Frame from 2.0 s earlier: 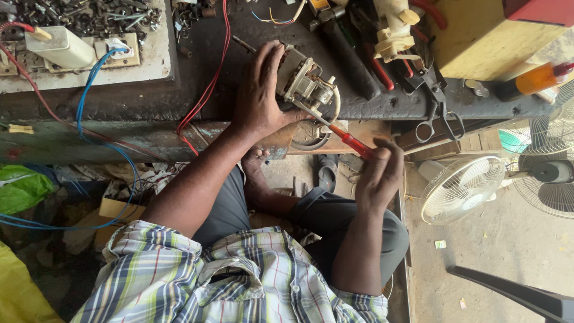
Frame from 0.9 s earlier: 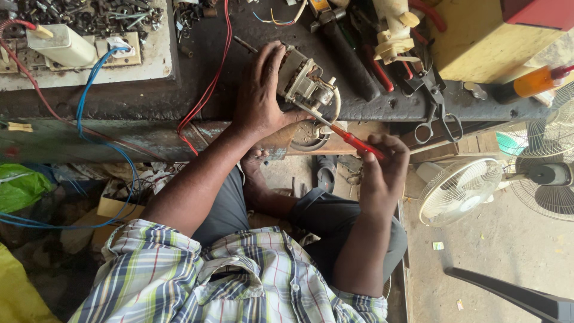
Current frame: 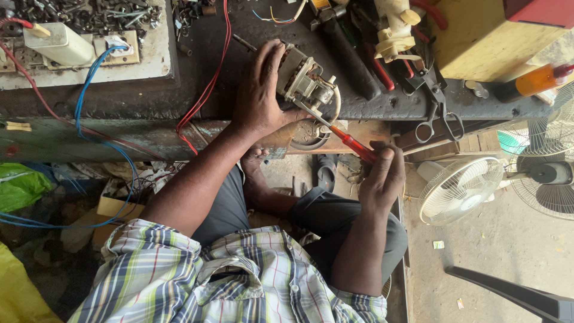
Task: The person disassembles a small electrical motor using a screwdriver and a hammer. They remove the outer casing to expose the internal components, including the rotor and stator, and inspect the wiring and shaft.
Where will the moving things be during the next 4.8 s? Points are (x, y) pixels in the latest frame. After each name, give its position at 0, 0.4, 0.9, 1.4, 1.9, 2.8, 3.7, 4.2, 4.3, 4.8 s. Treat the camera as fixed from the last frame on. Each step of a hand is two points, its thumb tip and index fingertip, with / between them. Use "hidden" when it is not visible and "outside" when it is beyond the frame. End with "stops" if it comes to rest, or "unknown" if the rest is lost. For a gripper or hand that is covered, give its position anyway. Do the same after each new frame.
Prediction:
right hand: (388, 150)/(375, 144) (372, 162)/(388, 144) (379, 150)/(389, 141) (389, 150)/(378, 141) (375, 150)/(390, 136) (382, 151)/(390, 145) (372, 156)/(389, 140) (374, 162)/(393, 147) (373, 157)/(392, 139) (377, 163)/(396, 149)

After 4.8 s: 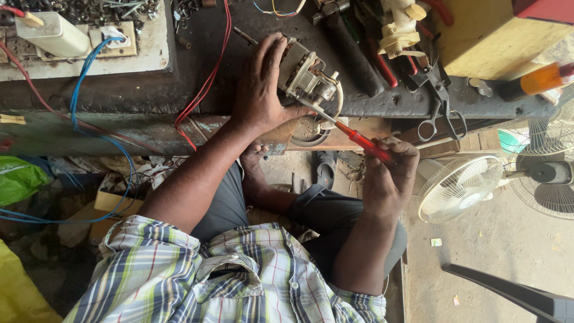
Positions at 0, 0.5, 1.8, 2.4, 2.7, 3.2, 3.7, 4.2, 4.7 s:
small metal fan motor: (300, 69) (300, 71) (299, 71) (299, 72) (300, 72) (300, 73) (301, 74) (303, 74) (306, 83)
red-handled screwdriver: (347, 131) (349, 130) (349, 129) (350, 130) (350, 131) (350, 132) (354, 134) (356, 131) (379, 73)
left hand: (315, 115)/(280, 38) (316, 115)/(279, 39) (316, 115)/(280, 39) (317, 115)/(280, 40) (316, 116)/(281, 42) (318, 117)/(281, 43) (318, 117)/(283, 44) (320, 116)/(284, 43) (321, 122)/(295, 51)
right hand: (378, 159)/(397, 145) (383, 152)/(393, 140) (383, 150)/(395, 141) (384, 150)/(393, 143) (382, 151)/(394, 137) (381, 158)/(397, 148) (385, 160)/(401, 151) (384, 152)/(387, 145) (379, 107)/(394, 86)

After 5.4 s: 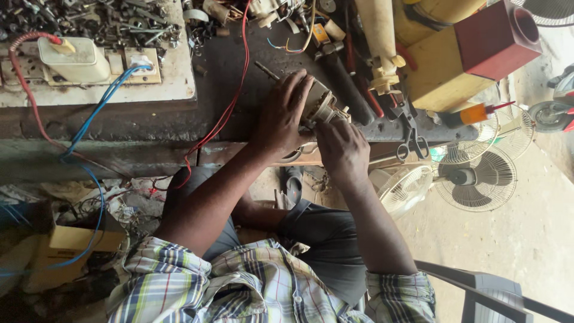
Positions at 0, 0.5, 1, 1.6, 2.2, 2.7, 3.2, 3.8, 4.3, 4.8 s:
small metal fan motor: (314, 100) (313, 99) (314, 101) (315, 101) (317, 105) (313, 104) (311, 102) (307, 101) (310, 100) (327, 116)
long thin metal bolt: hidden hidden hidden hidden hidden hidden hidden (315, 130) (293, 120) (197, 57)
left hand: (317, 132)/(310, 75) (318, 133)/(309, 75) (319, 131)/(309, 74) (318, 134)/(308, 76) (315, 120)/(313, 77) (317, 132)/(308, 80) (318, 128)/(306, 76) (319, 134)/(300, 75) (316, 131)/(303, 78) (328, 124)/(321, 85)
right hand: (316, 131)/(319, 124) (316, 133)/(321, 126) (316, 136)/(320, 124) (318, 132)/(321, 122) (320, 132)/(322, 124) (318, 133)/(320, 123) (319, 133)/(321, 124) (322, 134)/(323, 127) (306, 129)/(308, 123) (211, 75)/(209, 63)

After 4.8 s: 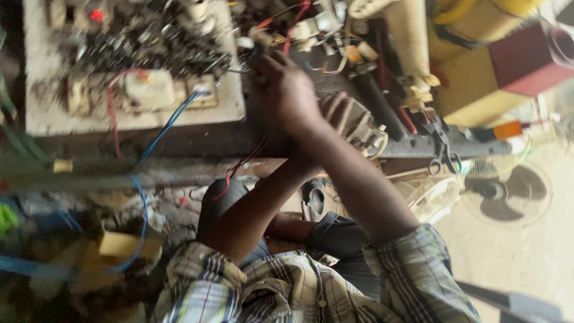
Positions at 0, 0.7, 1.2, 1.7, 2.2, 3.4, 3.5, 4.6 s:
small metal fan motor: (358, 124) (359, 126) (352, 127) (353, 130) (352, 130) (352, 137) (356, 140) (364, 146)
long thin metal bolt: (238, 70) (258, 64) stops
left hand: (359, 131)/(353, 94) (350, 154)/(357, 95) (340, 152)/(354, 99) (333, 148)/(353, 102) (331, 146)/(348, 105) (355, 155)/(355, 110) (354, 163)/(357, 113) (356, 168)/(386, 131)
right hand: (250, 86)/(249, 75) (377, 172)/(393, 162) (374, 160)/(381, 154) (373, 146)/(370, 141) (368, 142)/(362, 139) (301, 195)/(314, 156) (298, 194)/(310, 156) (393, 167)/(377, 173)

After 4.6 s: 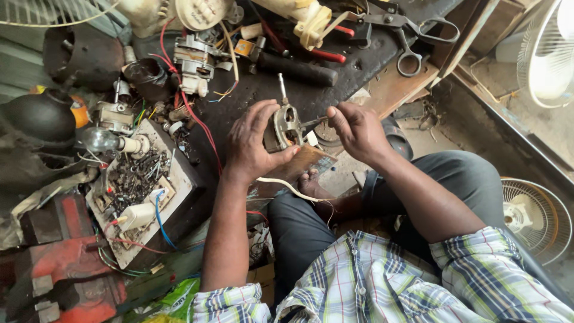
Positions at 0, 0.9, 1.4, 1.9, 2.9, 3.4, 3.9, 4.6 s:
left hand: (296, 148)/(276, 104) (295, 151)/(273, 105) (298, 150)/(255, 93) (294, 145)/(262, 100) (295, 145)/(284, 111) (294, 146)/(284, 112) (292, 146)/(280, 112) (290, 145)/(279, 112)
right hand: (329, 111)/(335, 121) (326, 119)/(337, 119) (325, 127)/(329, 122) (321, 121)/(330, 125) (328, 115)/(335, 126) (327, 117)/(334, 127) (325, 124)/(332, 119) (320, 128)/(324, 119)

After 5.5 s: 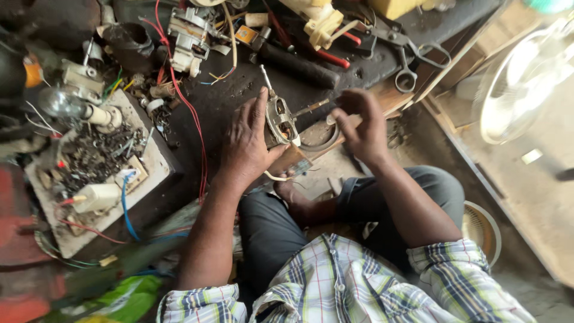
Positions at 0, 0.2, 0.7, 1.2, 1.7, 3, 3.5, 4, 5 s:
small metal fan motor: (278, 123) (282, 122) (280, 121) (284, 118) (288, 117) (285, 116) (291, 124) (295, 132) (296, 133)
black-handled hammer: (297, 65) (297, 65) (299, 58) (298, 45) (321, 187) (350, 103) (352, 86) stops
left hand: (288, 147)/(261, 86) (290, 148)/(265, 89) (291, 144)/(265, 94) (295, 144)/(269, 93) (292, 150)/(267, 83) (293, 145)/(263, 87) (291, 152)/(271, 101) (298, 157)/(278, 111) (297, 157)/(280, 112)
right hand: (332, 113)/(344, 91) (339, 88)/(345, 77) (302, 70)/(300, 52) (305, 68)/(306, 43) (326, 198)/(327, 176) (348, 121)/(352, 95) (320, 134)/(347, 97) (295, 155)/(318, 103) (334, 118)/(309, 110)

